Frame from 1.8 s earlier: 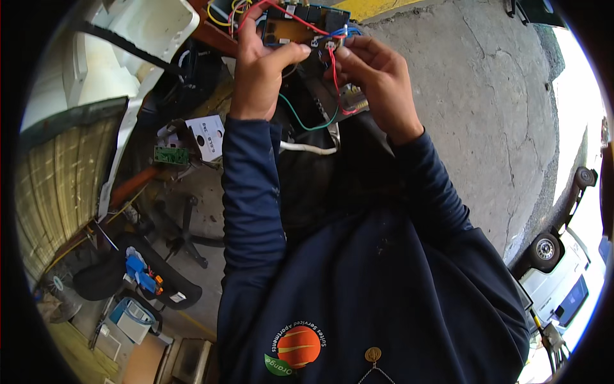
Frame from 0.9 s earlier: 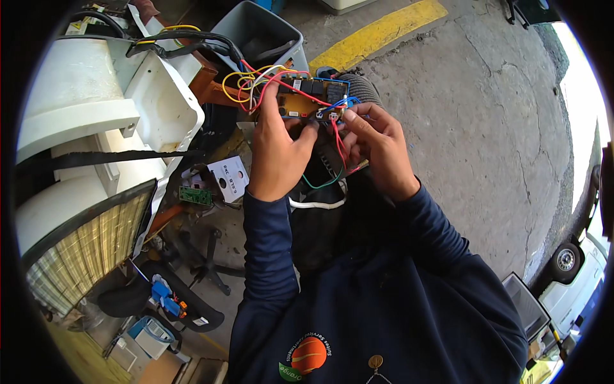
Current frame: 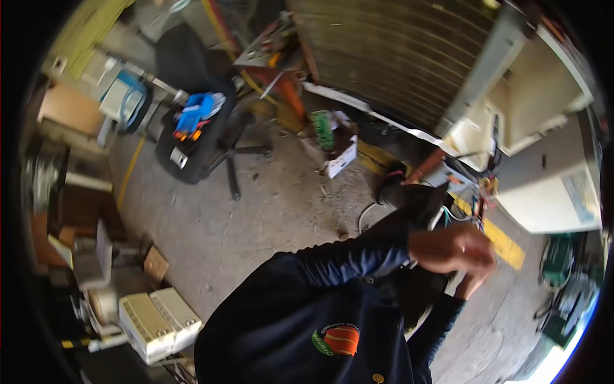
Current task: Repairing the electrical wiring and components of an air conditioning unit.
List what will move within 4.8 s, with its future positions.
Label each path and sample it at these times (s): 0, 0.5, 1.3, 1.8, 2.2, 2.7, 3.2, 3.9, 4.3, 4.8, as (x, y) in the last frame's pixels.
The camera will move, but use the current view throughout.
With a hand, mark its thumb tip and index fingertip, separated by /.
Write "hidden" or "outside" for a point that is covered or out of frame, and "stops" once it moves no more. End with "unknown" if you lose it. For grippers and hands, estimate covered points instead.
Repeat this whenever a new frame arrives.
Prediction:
control circuit board with colored wires: (480, 200) (480, 200) (480, 232) (474, 219) (468, 212) (465, 205) (476, 208) stops
blue plastic hinged box: (195, 112) (195, 112) (195, 112) (195, 109) (192, 113) (185, 120) (274, 157) (323, 175) (344, 186) (346, 189)
long black foam strip: (496, 134) (496, 134) (496, 134) (496, 134) (496, 134) (496, 134) (521, 128) (537, 150) (570, 247) (522, 148)
thin black sensor wire: hidden hidden hidden hidden hidden hidden hidden (343, 182) (362, 197) (361, 201)
white cable bundle with receiver module: hidden hidden hidden hidden hidden hidden hidden (326, 195) (345, 204) (345, 206)
left hand: (483, 264)/(479, 263) (486, 342)/(484, 343) (275, 140)/(278, 152) (198, 120)/(206, 117) (176, 117)/(180, 115) (169, 139)/(169, 135) (232, 171)/(237, 164) (275, 171)/(278, 164) (297, 174)/(301, 168) (296, 177)/(300, 171)
right hand: (476, 255)/(477, 247) (496, 240)/(490, 234) (487, 241)/(487, 238) (476, 242)/(476, 239) (475, 237)/(474, 239) (475, 231)/(475, 231) (559, 116)/(556, 106) (575, 114)/(570, 108) (585, 236)/(583, 228) (529, 153)/(526, 154)

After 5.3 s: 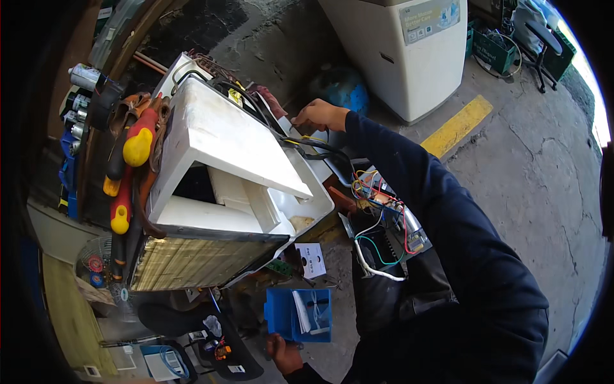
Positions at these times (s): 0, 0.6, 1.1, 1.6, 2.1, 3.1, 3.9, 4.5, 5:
blue plastic hinged box: (298, 315) (303, 308) (332, 285) (423, 255) (421, 255) (411, 259) (391, 268) (334, 323) (327, 329)
thin black sensor wire: (318, 303) (323, 298) (360, 274) (438, 243) (434, 244) (427, 250) (341, 303) (322, 326) (331, 335)
white cable bundle with receiver module: (318, 317) (322, 310) (354, 290) (429, 259) (425, 259) (421, 249) (368, 320) (337, 347) (344, 354)
left hand: (278, 338)/(277, 334) (281, 332)/(280, 327) (296, 314)/(290, 309) (376, 279)/(372, 265) (404, 267)/(407, 257) (411, 264)/(411, 255) (332, 306)/(342, 301) (326, 331)/(332, 321) (337, 337)/(342, 335)
right hand: (293, 119)/(296, 127) (285, 133)/(296, 133) (405, 145)/(395, 150) (445, 260)/(449, 221) (439, 259)/(442, 223) (430, 269)/(437, 234) (434, 272)/(428, 234) (352, 306)/(347, 280) (330, 319)/(325, 293)

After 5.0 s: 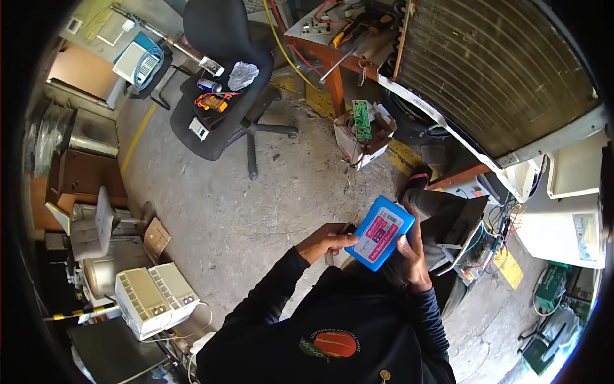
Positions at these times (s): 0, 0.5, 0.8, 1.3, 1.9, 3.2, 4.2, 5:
blue plastic hinged box: (380, 232) (348, 193) (245, 111) (228, 77) stops
thin black sensor wire: (347, 229) (324, 181) (313, 157) (297, 125) (432, 235) (450, 274) (447, 288) (442, 285)
white cable bundle with receiver module: (331, 256) (335, 245) (270, 152) (306, 147) (422, 231) (443, 265) (439, 281) (434, 272)
left hand: (353, 239)/(352, 241) (325, 212)/(330, 217) (238, 123)/(248, 131) (291, 121)/(299, 117) (426, 236)/(434, 233) (443, 279)/(449, 275) (442, 289)/(447, 284) (439, 279)/(433, 284)
right hand: (398, 232)/(405, 204) (383, 221)/(395, 200) (394, 249)/(391, 231) (397, 245)/(396, 234) (430, 249)/(435, 239) (452, 286)/(455, 285) (452, 291)/(448, 294) (441, 291)/(444, 285)

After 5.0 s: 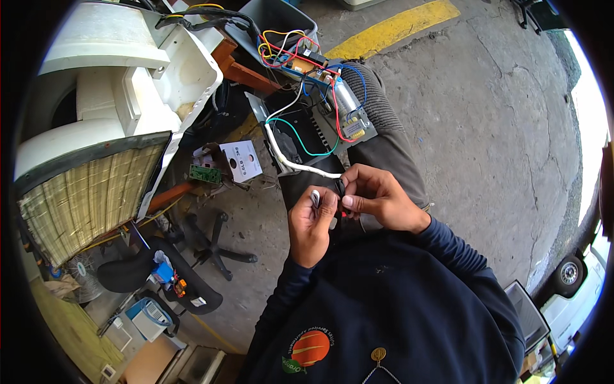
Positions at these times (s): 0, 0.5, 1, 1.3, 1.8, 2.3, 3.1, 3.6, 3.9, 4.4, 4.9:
thin black sensor wire: (341, 194) (344, 204) (343, 188) (344, 195) (343, 196) (341, 188) (335, 193) (348, 170) (365, 167) (352, 185) (355, 190)
white cable bundle with receiver module: (318, 202) (322, 214) (319, 207) (306, 207) (308, 209) (321, 213) (307, 206) (307, 212) (308, 210) (315, 212) (315, 202)
left hand: (331, 196)/(336, 203) (326, 197)/(332, 205) (337, 199)/(332, 198) (335, 200)/(332, 202) (329, 202)/(330, 206) (334, 199)/(329, 197) (322, 199)/(327, 203) (315, 197)/(319, 200) (312, 197)/(315, 200) (335, 199)/(331, 192) (325, 194)/(323, 191)
right hand: (344, 203)/(341, 192) (343, 199)/(343, 193) (343, 198)/(343, 193) (344, 203)/(344, 197) (339, 204)/(344, 198) (339, 203)/(341, 197) (337, 206)/(335, 192) (351, 183)/(347, 169) (356, 184)/(349, 171) (339, 195)/(339, 202) (341, 194)/(344, 206)

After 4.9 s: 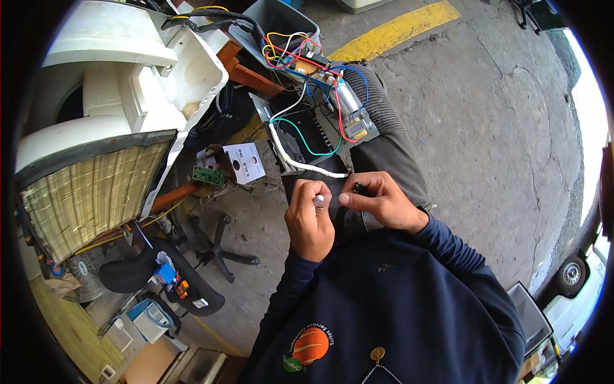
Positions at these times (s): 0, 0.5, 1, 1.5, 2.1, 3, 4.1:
thin black sensor wire: (358, 189) (372, 161) (366, 172) (345, 180) (345, 172) (339, 154) (336, 175)
white cable bundle with receiver module: (319, 201) (318, 204) (358, 199) (323, 204) (320, 203) (266, 205) (241, 217)
left hand: (328, 193)/(326, 190) (343, 191)/(339, 187) (369, 187)/(362, 178) (342, 186)/(344, 178) (346, 188)/(346, 181) (262, 187)/(267, 193) (252, 202)/(255, 204)
right hand: (344, 193)/(347, 204) (369, 151)/(362, 160) (372, 159)/(367, 167) (404, 137)/(397, 134) (357, 177)/(353, 179) (409, 135)/(405, 140) (419, 168)/(416, 163)

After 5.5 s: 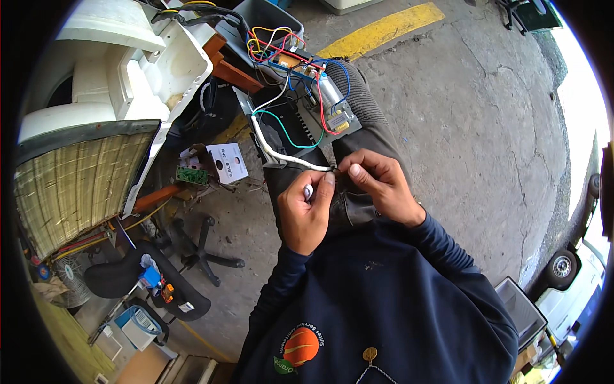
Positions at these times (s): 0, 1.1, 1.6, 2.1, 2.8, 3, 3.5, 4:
thin black sensor wire: (335, 170) (379, 144) (410, 156) (302, 168) (351, 165) (347, 148) (386, 160) (376, 172)
white cable bundle with receiver module: (308, 193) (295, 215) (306, 215) (224, 219) (234, 228) (257, 213) (365, 194) (357, 200)
left hand: (334, 183)/(331, 188) (311, 205)/(310, 201) (316, 208)/(321, 203) (229, 218)/(230, 211) (243, 220)/(239, 213) (274, 190)/(278, 181) (373, 179)/(369, 179) (355, 194)/(350, 195)
right hand: (346, 173)/(344, 177) (432, 94)/(430, 97) (475, 114)/(469, 116) (379, 129)/(375, 132) (402, 124)/(401, 130) (386, 137)/(388, 138) (412, 131)/(415, 133) (424, 114)/(427, 118)

